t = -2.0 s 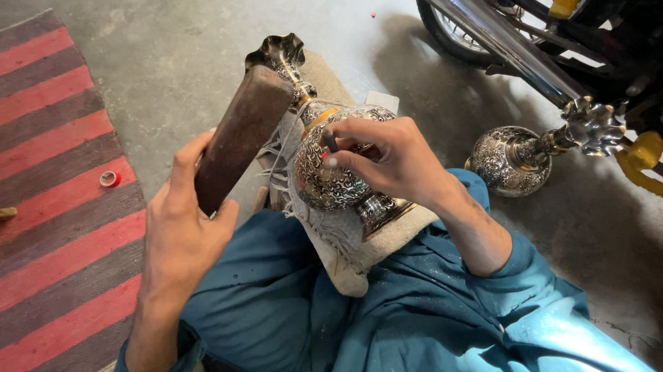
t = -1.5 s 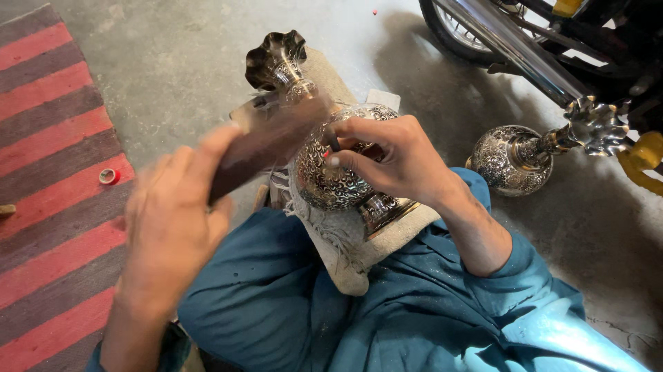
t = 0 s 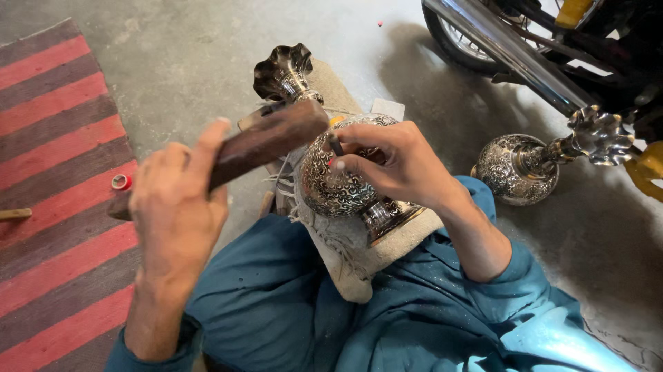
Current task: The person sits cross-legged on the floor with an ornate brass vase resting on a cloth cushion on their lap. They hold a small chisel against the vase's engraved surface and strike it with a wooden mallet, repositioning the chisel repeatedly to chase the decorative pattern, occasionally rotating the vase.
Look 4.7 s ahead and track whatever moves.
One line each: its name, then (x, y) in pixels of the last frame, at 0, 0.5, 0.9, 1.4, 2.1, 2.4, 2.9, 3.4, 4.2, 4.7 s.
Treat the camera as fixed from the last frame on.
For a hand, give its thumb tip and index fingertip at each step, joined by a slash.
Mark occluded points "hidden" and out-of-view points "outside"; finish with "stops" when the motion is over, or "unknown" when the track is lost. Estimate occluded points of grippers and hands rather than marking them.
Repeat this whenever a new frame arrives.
dark wooden mallet stick: (236, 155) (175, 140) (198, 187) (273, 248) (312, 272) (312, 272) (311, 272) (252, 257) (247, 136) (276, 147)
small metal chisel: (336, 147) (339, 154) (366, 127) (413, 131) (464, 153) (452, 130) (356, 133) stops
ornate engraved brass vase: (335, 161) (335, 161) (335, 161) (335, 161) (353, 151) (358, 149) (346, 160) stops
left hand: (215, 180)/(216, 119) (236, 189)/(193, 152) (234, 214)/(202, 170) (307, 259)/(294, 244) (366, 249)/(366, 220) (355, 257)/(378, 218) (318, 288)/(290, 254) (292, 278)/(265, 252) (259, 197)/(228, 124) (253, 187)/(246, 106)
right hand: (338, 165)/(331, 142) (340, 172)/(332, 144) (366, 140)/(359, 125) (404, 150)/(404, 122) (458, 160)/(458, 142) (446, 140)/(444, 127) (365, 150)/(349, 136) (356, 157)/(339, 138) (357, 158)/(342, 139) (358, 157)/(348, 142)

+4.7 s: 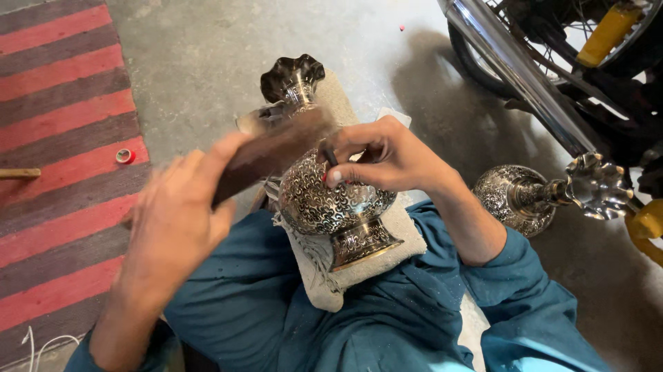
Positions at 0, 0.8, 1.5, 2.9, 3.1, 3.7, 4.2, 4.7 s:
dark wooden mallet stick: (249, 165) (240, 156) (235, 151) (243, 161) (208, 158) (229, 157) (248, 126) (223, 101)
left hand: (227, 197)/(225, 121) (228, 187)/(221, 121) (227, 187)/(214, 117) (228, 190)/(225, 127) (220, 198)/(198, 147) (230, 206)/(211, 146) (236, 180)/(233, 104) (231, 170)/(235, 100)
right hand: (333, 181)/(326, 165) (334, 179)/(322, 158) (333, 177)/(320, 157) (334, 169)/(314, 151) (333, 160)/(317, 147) (334, 170)/(316, 153) stops

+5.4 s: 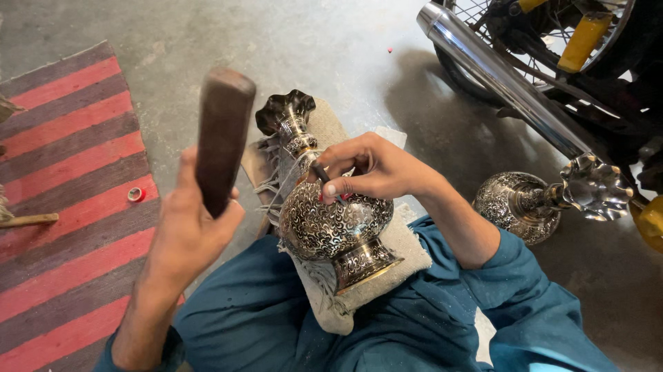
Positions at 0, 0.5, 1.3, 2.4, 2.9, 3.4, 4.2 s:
dark wooden mallet stick: (222, 147) (253, 177) (241, 169) (236, 184) (232, 178) (246, 187) hidden
small metal chisel: (322, 176) (321, 175) (321, 177) (320, 176) (317, 179) (320, 172) (441, 219)
left hand: (238, 202)/(228, 139) (231, 205)/(227, 147) (235, 205)/(221, 148) (222, 214)/(220, 158) (233, 219)/(219, 170) (222, 221)/(223, 168) (350, 292)/(344, 267)
right hand: (328, 193)/(311, 178) (328, 192)/(310, 177) (329, 190)/(308, 174) (326, 192)/(304, 183) (328, 192)/(304, 171) (327, 187)/(308, 177) (441, 223)/(438, 208)

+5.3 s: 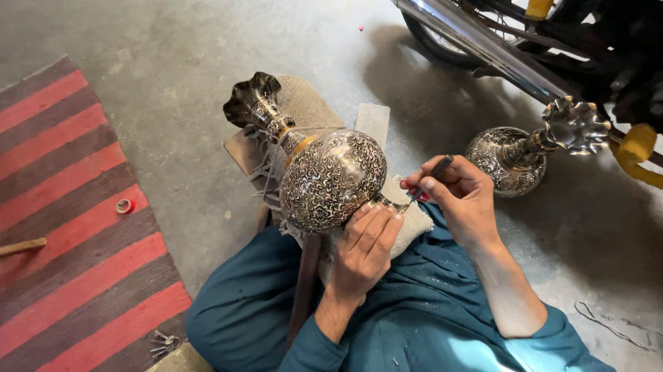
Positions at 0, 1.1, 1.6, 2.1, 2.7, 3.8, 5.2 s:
dark wooden mallet stick: (304, 289) (213, 262) (236, 180) (229, 188) (237, 156) (236, 163) (218, 166)
small metal chisel: (429, 180) (337, 169) (335, 166) (335, 171) (333, 171) (329, 173) (328, 176)
left hand: (389, 225)/(399, 212) (264, 277)/(231, 248) (215, 223)/(210, 150) (212, 215)/(229, 137) (205, 211)/(220, 138) (223, 215)/(216, 137) (211, 198)/(192, 127)
right hand: (426, 181)/(426, 169) (333, 186)/(327, 168) (331, 183)/(325, 159) (328, 186)/(326, 167) (328, 187)/(326, 164) (329, 187)/(323, 165) (327, 188)/(317, 167)

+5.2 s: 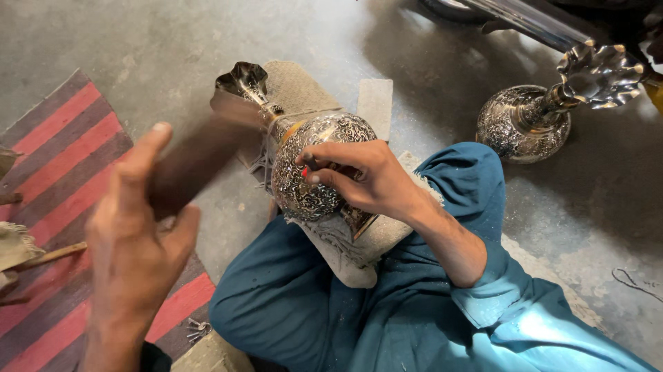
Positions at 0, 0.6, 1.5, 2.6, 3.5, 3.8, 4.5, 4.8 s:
dark wooden mallet stick: (197, 165) (218, 173) (224, 180) (210, 157) (263, 255) (243, 223) (199, 161) (212, 144)
small metal chisel: (313, 163) (312, 161) (315, 163) (313, 160) (337, 144) (322, 147) stops
left hand: (195, 198)/(160, 131) (210, 224)/(180, 161) (197, 203)/(193, 138) (203, 205)/(183, 130) (305, 245)/(283, 239) (280, 242)/(262, 230) (184, 195)/(184, 115) (188, 189)/(187, 117)
right hand: (314, 176)/(301, 155) (312, 177)/(303, 152) (314, 177)/(307, 167) (318, 172)/(305, 149) (334, 164)/(326, 138) (320, 161)/(314, 144) (313, 162)/(312, 141) (313, 161)/(311, 139)

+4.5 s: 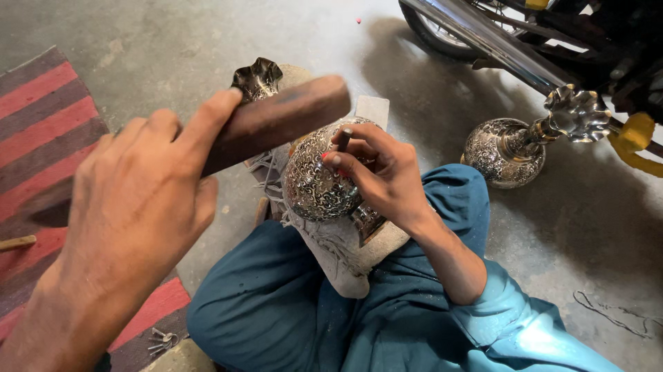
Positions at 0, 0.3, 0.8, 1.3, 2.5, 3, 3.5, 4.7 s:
dark wooden mallet stick: (228, 143) (246, 127) (247, 112) (225, 145) (217, 138) (200, 151) (264, 243) (231, 168)
small metal chisel: (343, 143) (342, 143) (341, 143) (339, 146) (336, 145) (338, 144) (338, 141) (318, 152)
left hand: (205, 177)/(223, 93) (211, 171)/(227, 95) (203, 160)/(234, 88) (204, 166)/(227, 92) (197, 156)/(226, 89) (182, 162)/(209, 109) (305, 245)/(288, 232) (219, 204)/(211, 125)
right hand: (333, 160)/(334, 140) (332, 159)/(333, 138) (332, 159)/(333, 134) (334, 161)/(329, 136) (332, 161)/(327, 138) (334, 161)/(328, 138) (335, 160)/(328, 137) (315, 169)/(315, 146)

